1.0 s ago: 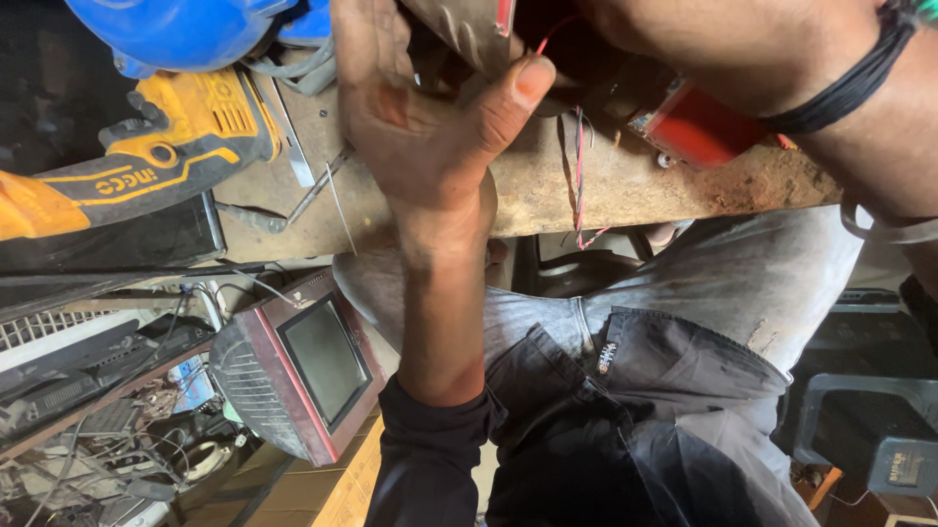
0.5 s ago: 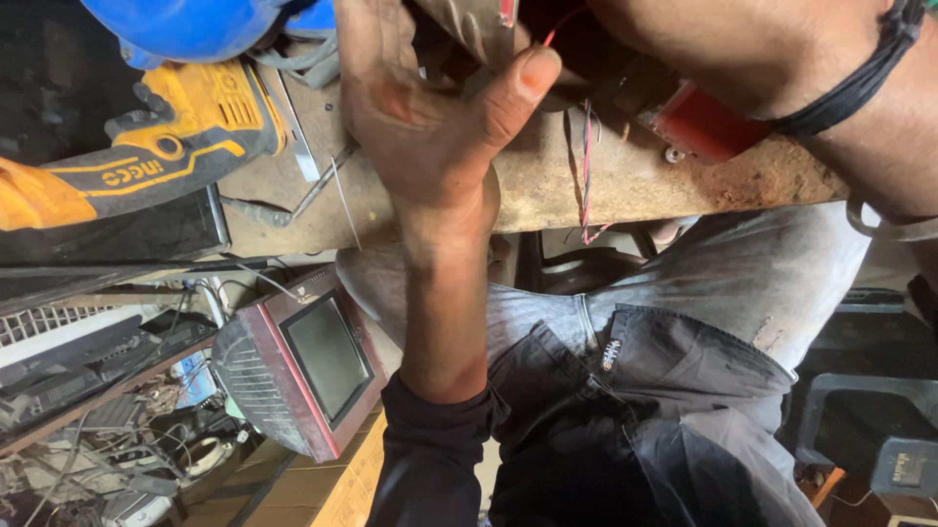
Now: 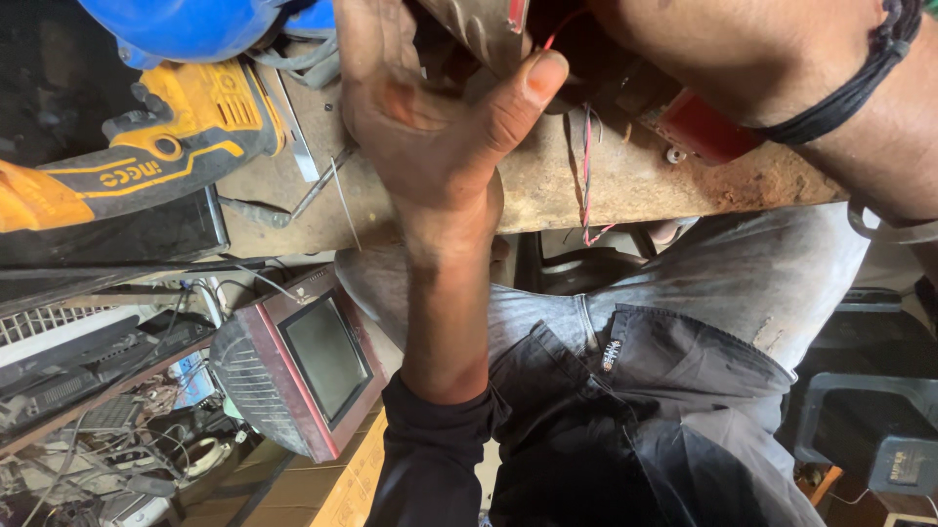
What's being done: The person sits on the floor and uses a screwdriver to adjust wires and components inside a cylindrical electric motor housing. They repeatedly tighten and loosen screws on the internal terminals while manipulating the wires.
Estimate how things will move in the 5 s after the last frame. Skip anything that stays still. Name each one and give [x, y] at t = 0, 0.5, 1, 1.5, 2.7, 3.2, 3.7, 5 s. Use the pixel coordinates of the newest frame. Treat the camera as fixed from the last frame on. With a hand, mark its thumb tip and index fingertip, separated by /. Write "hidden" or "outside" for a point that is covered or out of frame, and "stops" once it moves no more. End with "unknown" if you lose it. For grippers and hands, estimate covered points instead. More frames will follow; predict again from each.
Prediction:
cylindrical metal motor housing: [522, 29] [517, 31] [516, 34] [512, 27] [507, 21] [501, 25] [504, 24] outside
left hand: [546, 72]/outside [547, 71]/outside [538, 81]/outside [534, 74]/outside [534, 69]/outside [524, 78]/outside [525, 74]/outside [536, 93]/outside

